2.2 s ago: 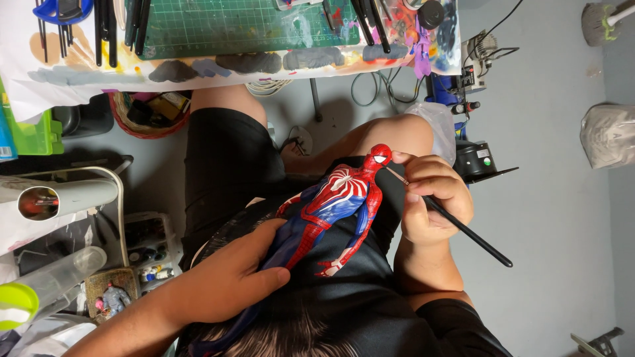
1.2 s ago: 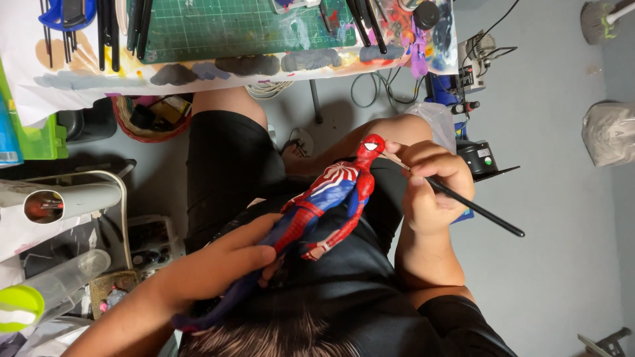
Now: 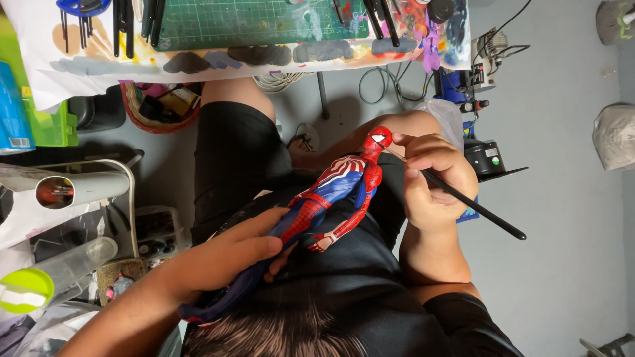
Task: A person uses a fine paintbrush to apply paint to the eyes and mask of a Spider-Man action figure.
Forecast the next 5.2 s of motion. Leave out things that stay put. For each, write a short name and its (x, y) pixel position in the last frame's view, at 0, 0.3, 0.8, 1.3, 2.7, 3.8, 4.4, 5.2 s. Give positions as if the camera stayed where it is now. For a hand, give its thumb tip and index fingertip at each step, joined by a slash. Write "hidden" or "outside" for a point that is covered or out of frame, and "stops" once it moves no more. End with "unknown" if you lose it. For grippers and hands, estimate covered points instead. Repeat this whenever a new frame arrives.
right hand: (412, 166)/(411, 167) (409, 164)/(409, 166) (407, 165)/(407, 168) (407, 165)/(406, 168) (413, 167)/(411, 169) (416, 169)/(416, 171) (420, 169)/(417, 171) (425, 166)/(422, 170)

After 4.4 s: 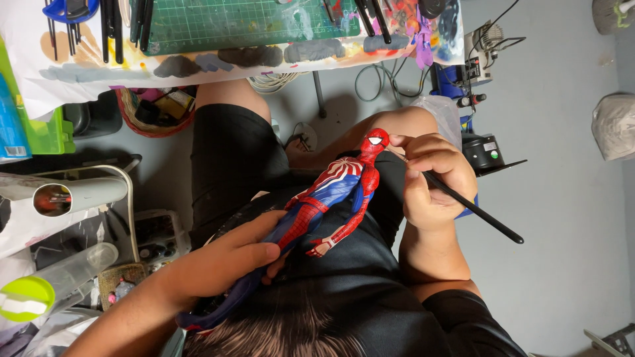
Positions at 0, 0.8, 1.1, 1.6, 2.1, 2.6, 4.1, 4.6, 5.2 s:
fine black-handled paintbrush: (453, 194) (457, 192) (468, 187) (464, 196) (459, 199) (457, 198) (487, 169) (506, 143) (493, 129)
left hand: (276, 251)/(301, 236) (275, 250)/(300, 236) (263, 240)/(301, 239) (262, 243)/(299, 242) (274, 255)/(298, 226) (274, 254)/(299, 226) (250, 231)/(306, 230) (259, 237)/(290, 246) (262, 226)/(310, 225)
right hand: (414, 166)/(411, 169) (420, 163)/(416, 168) (429, 161)/(427, 164) (420, 168)/(418, 172) (416, 171)/(416, 173) (415, 169)/(414, 170) (442, 158)/(442, 146) (450, 145)/(440, 139) (435, 128)/(426, 127)

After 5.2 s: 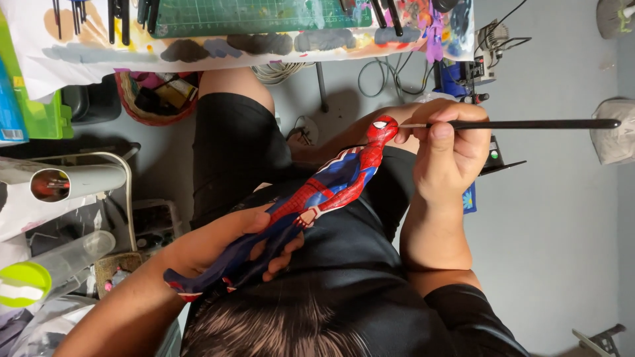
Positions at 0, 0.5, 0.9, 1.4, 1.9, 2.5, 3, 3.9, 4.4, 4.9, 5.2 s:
fine black-handled paintbrush: (506, 125) (492, 108) (489, 107) (486, 108) (487, 109) (487, 110) (488, 110) (488, 111) (488, 111) (492, 111) (493, 113)
left hand: (269, 216)/(315, 217) (277, 209)/(309, 233) (277, 212)/(306, 236) (275, 216)/(310, 232) (274, 217)/(306, 234) (275, 218)/(312, 227) (273, 220)/(312, 229) stops
right hand: (447, 122)/(438, 121) (434, 113)/(428, 113) (426, 115)/(421, 117) (425, 114)/(420, 118) (427, 114)/(422, 118) (427, 115)/(422, 119) (426, 114)/(421, 120) (428, 114)/(424, 119) (429, 114)/(425, 118) stops

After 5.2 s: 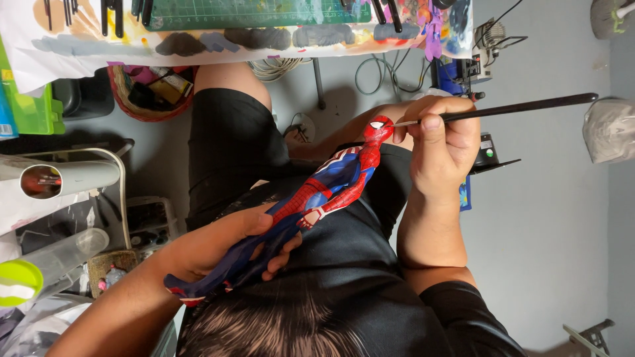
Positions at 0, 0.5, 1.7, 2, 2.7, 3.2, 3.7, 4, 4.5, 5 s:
left hand: (272, 219)/(309, 230) (273, 218)/(309, 232) (275, 218)/(309, 231) (274, 219)/(309, 230) (276, 217)/(306, 234) (277, 215)/(302, 240) stops

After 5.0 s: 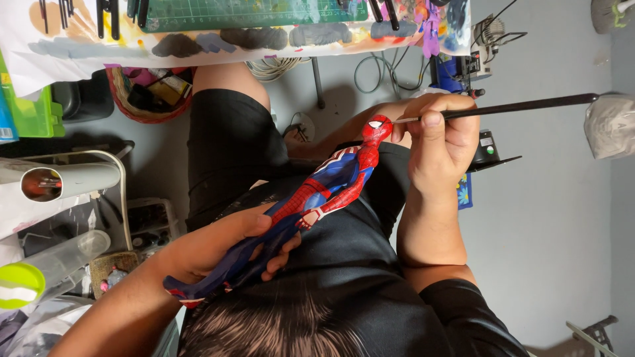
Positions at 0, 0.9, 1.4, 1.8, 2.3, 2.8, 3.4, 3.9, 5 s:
Spider-Man action figure: (310, 190) (308, 190) (308, 190) (308, 189) (309, 190) (315, 199) (310, 206) (301, 192) (151, 144)
fine black-handled paintbrush: (493, 110) (489, 112) (490, 111) (491, 112) (493, 112) (541, 142) (552, 197) (539, 205) (457, 130)
left hand: (275, 216)/(300, 244) (271, 220)/(309, 230) (271, 218)/(304, 234) (272, 220)/(304, 234) (272, 217)/(305, 234) (262, 233)/(302, 239) (263, 249)/(303, 203) (266, 238)/(277, 176) (161, 261)/(161, 101)
right hand: (435, 111)/(429, 115) (430, 111)/(425, 117) (432, 112)/(427, 117) (432, 112)/(427, 117) (433, 111)/(428, 116) (513, 139)/(490, 133) (513, 195)/(512, 183) (500, 194)/(504, 186) (492, 146)/(490, 131)

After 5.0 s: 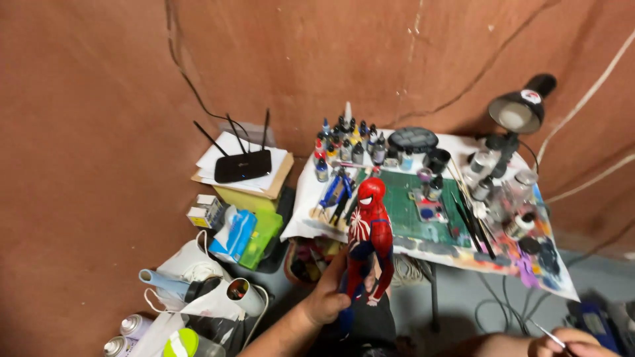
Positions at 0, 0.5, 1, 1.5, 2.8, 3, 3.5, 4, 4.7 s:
Spider-Man action figure: (363, 254) (363, 258) (390, 256) (410, 267) (400, 264) (399, 263) (381, 253) (374, 266) (377, 267)
fine black-handled paintbrush: (557, 341) (548, 333) (542, 344) (555, 352) (524, 334) (525, 333) (537, 259) (484, 221) (477, 219)
left hand: (347, 300)/(369, 244) (347, 299)/(366, 242) (369, 299)/(398, 250) (380, 311)/(419, 297) (365, 295)/(424, 287) (356, 292)/(424, 286) (364, 305)/(389, 264) (360, 287)/(367, 256) (364, 276)/(367, 259)
right hand: outside/(591, 350) (563, 350)/(573, 339) (508, 327)/(519, 312) (513, 319)/(525, 307) (486, 292)/(490, 283) (485, 292)/(488, 282) (519, 243)/(525, 238) (463, 213)/(460, 215) (459, 213)/(455, 216)

